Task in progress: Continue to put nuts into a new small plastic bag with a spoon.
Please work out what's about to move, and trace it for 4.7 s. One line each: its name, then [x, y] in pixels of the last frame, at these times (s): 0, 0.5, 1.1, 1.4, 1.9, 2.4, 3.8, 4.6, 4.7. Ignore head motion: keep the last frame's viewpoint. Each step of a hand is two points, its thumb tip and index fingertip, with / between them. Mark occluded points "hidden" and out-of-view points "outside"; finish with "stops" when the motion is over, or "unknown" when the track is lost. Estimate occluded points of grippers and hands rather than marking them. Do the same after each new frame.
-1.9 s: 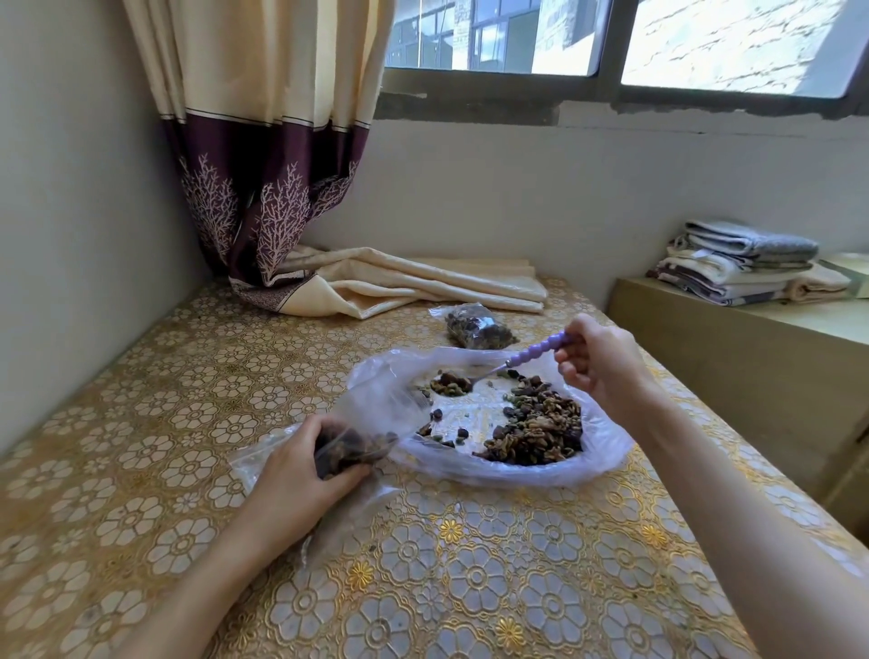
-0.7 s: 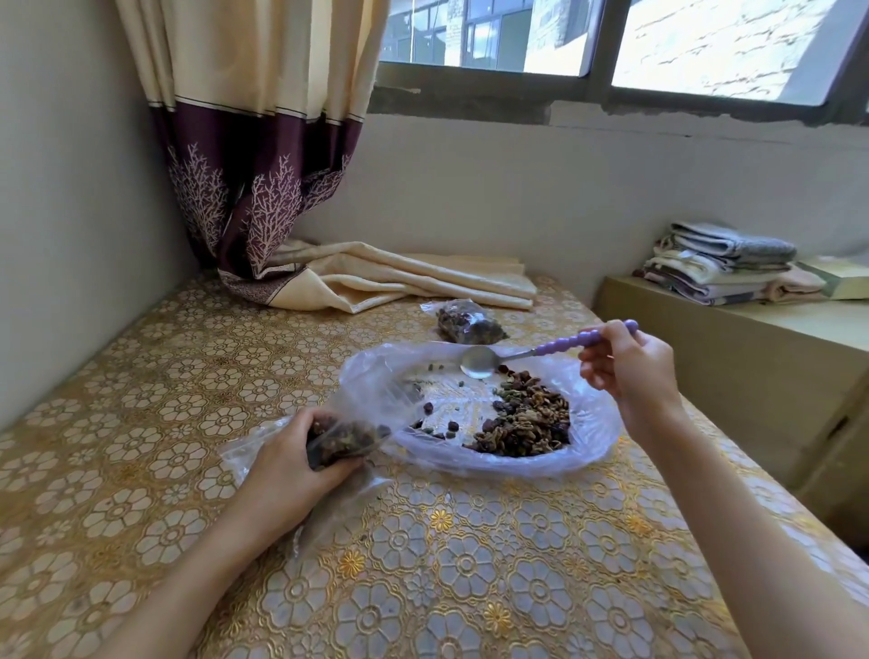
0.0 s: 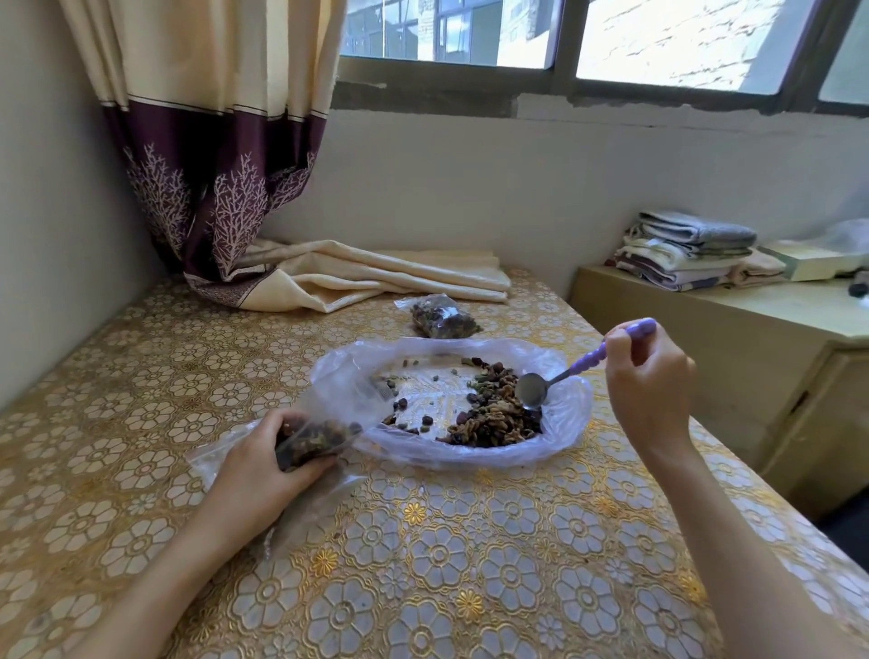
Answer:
metal spoon with purple handle: [581, 365] [567, 374] [556, 392] [541, 379] [408, 366] [424, 330] [564, 387] [536, 373] [519, 372]
small clear zip bag of nuts: [322, 429] [323, 429] [323, 429] [324, 430] [320, 431] [295, 425] [327, 433] stops
left hand: [341, 462]/[319, 425] [340, 463]/[319, 425] [336, 464]/[318, 421] [339, 461]/[319, 422] [341, 456]/[320, 423] [328, 433]/[301, 399] [346, 450]/[328, 408] [353, 466]/[331, 417] [353, 465]/[330, 418]
right hand: [622, 332]/[610, 346] [586, 340]/[585, 359] [600, 372]/[582, 389] [586, 358]/[567, 378] [450, 330]/[432, 356] [482, 320]/[460, 318] [603, 354]/[585, 379] [586, 355]/[563, 372] [571, 351]/[549, 370]

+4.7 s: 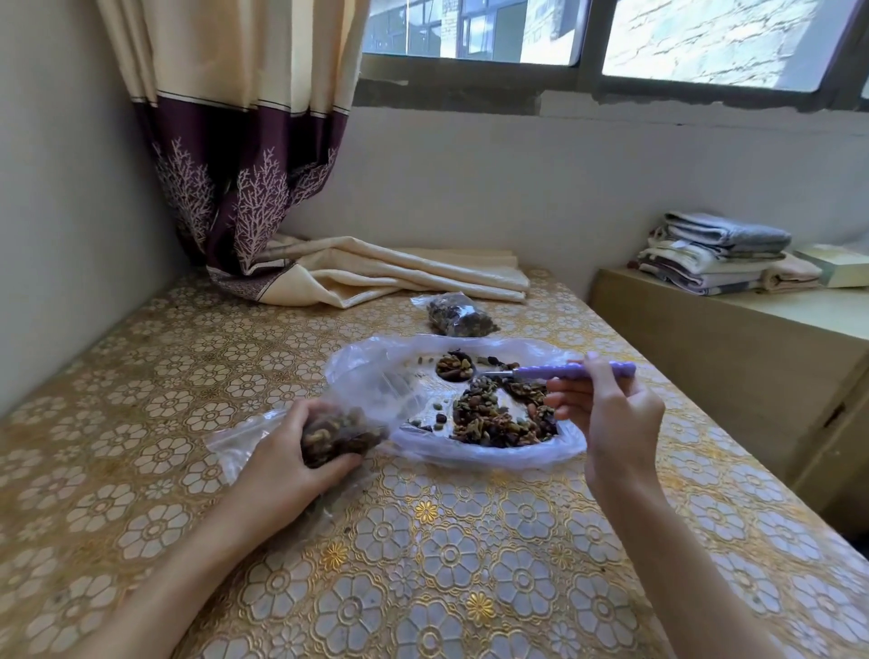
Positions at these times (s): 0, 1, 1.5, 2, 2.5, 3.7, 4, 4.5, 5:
metal spoon with purple handle: [535, 372] [571, 362] [571, 401] [571, 395] [505, 375] [575, 371] [556, 381] [547, 399] [501, 371]
right hand: [590, 352]/[567, 371] [618, 343]/[598, 351] [608, 380]/[596, 393] [618, 369]/[603, 387] [565, 343]/[537, 370] [618, 350]/[599, 364] [595, 361]/[576, 376] [588, 377]/[571, 394] [561, 345]/[532, 367]

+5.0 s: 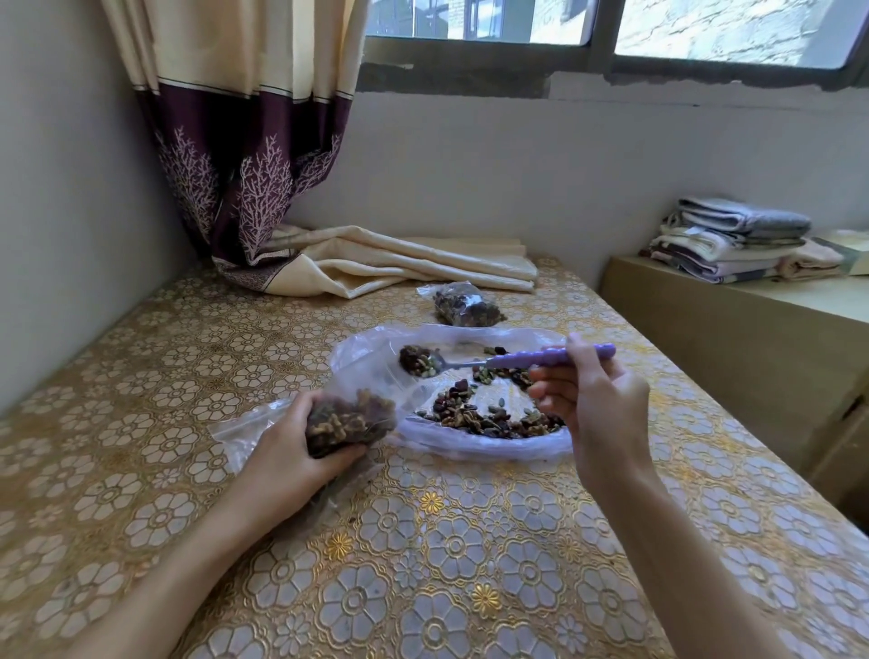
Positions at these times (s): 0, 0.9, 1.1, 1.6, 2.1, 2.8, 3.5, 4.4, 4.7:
metal spoon with purple handle: [508, 360] [473, 363] [536, 344] [566, 352] [530, 380] [525, 380] [450, 369] [575, 373] [555, 394]
right hand: [571, 333]/[540, 356] [522, 356]/[501, 354] [592, 331]/[570, 338] [589, 343]/[577, 346] [568, 362]/[552, 378] [575, 349]/[553, 373] [499, 354]/[478, 355] [622, 349]/[601, 369] [603, 357]/[583, 385]

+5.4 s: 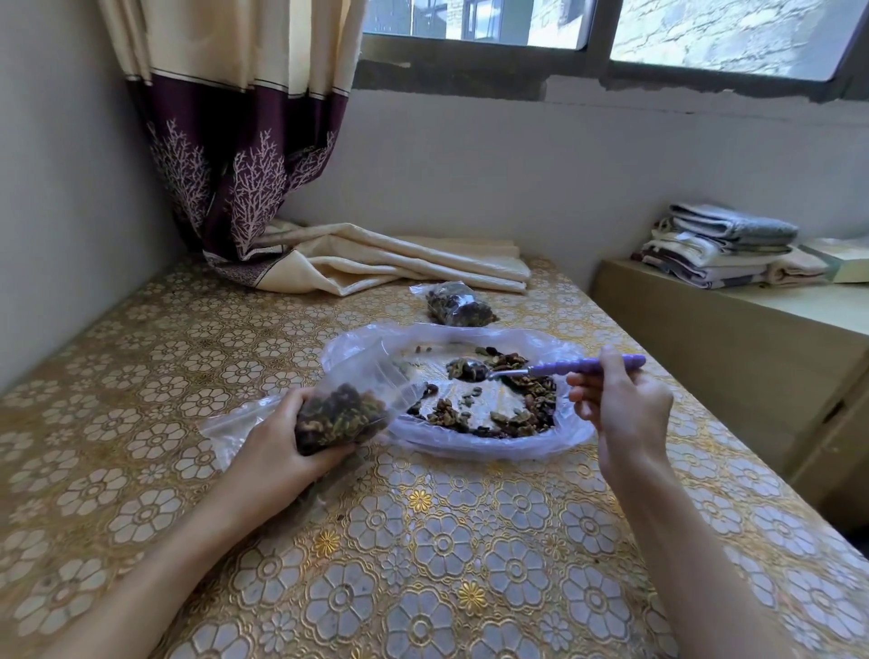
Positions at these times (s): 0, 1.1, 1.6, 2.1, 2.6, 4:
metal spoon with purple handle: [546, 370] [491, 338] [546, 371] [513, 397] [533, 368] [525, 378]
small clear zip bag of nuts: [346, 409] [342, 405] [264, 379] [294, 396] [327, 408] [291, 402]
left hand: [363, 453]/[340, 396] [359, 441]/[335, 397] [292, 388]/[289, 363] [330, 411]/[307, 375] [367, 429]/[334, 389] [326, 400]/[295, 365]
right hand: [603, 344]/[578, 367] [552, 329]/[527, 333] [585, 345]/[563, 361] [551, 366]/[537, 391] [590, 342]/[566, 366] [565, 348]/[544, 371]

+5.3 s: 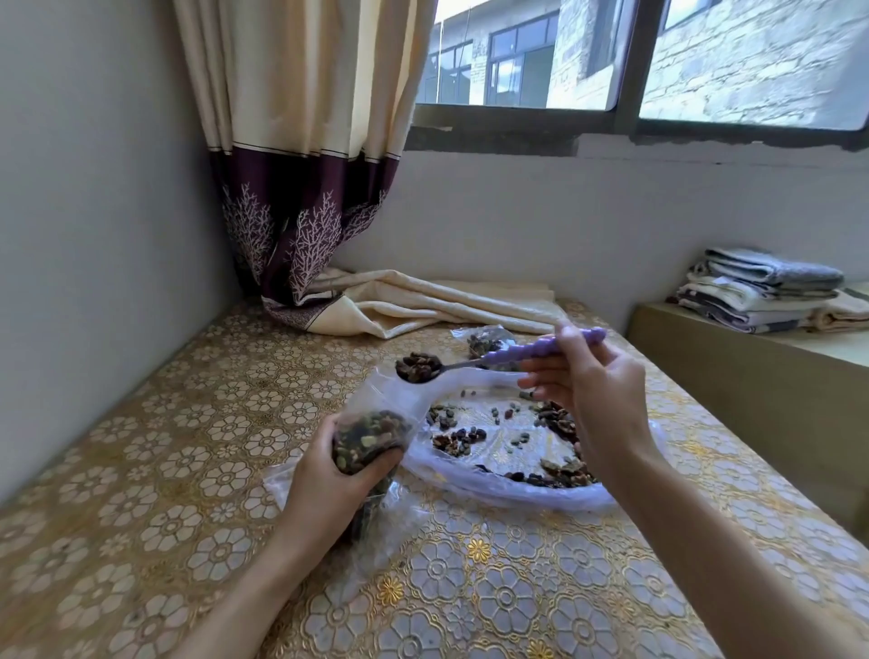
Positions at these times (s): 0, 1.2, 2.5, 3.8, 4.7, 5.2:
metal spoon with purple handle: [502, 356] [618, 386] [587, 391] [507, 295] [647, 444] [634, 447]
small clear zip bag of nuts: [369, 448] [371, 452] [417, 440] [396, 438] stops
left hand: [404, 458]/[374, 420] [405, 465]/[378, 416] [450, 453]/[423, 405] [433, 438]/[401, 398] stops
right hand: [560, 322]/[532, 348] [648, 339]/[629, 359] [591, 347]/[587, 373] [535, 225]/[529, 257] [691, 420]/[670, 434] [665, 432]/[645, 454]

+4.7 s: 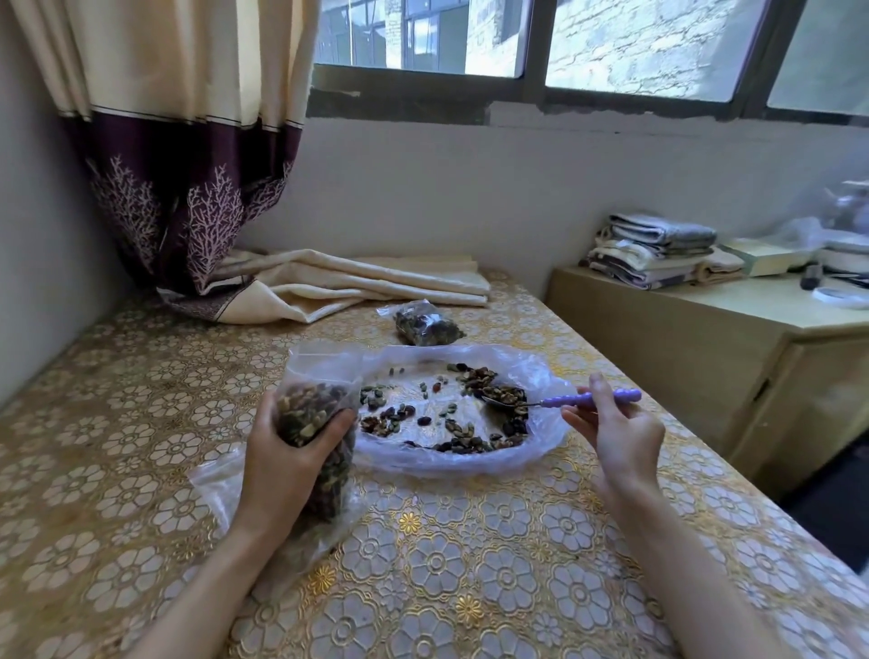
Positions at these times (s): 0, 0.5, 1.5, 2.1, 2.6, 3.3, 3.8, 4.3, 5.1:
metal spoon with purple handle: [559, 401] [548, 405] [448, 336] [488, 334] [522, 389] [514, 383] [478, 353] [424, 361] [568, 388]
small clear zip bag of nuts: [318, 432] [318, 434] [334, 437] stops
left hand: [356, 426]/[320, 389] [355, 426]/[320, 389] [374, 432]/[336, 392] stops
right hand: [594, 376]/[578, 390] [573, 389]/[558, 410] [485, 311]/[461, 330] [527, 317]/[510, 324] [552, 368]/[533, 391] [537, 370]/[534, 379] [515, 338]/[496, 351] [464, 359]/[443, 349] [607, 351]/[587, 376]

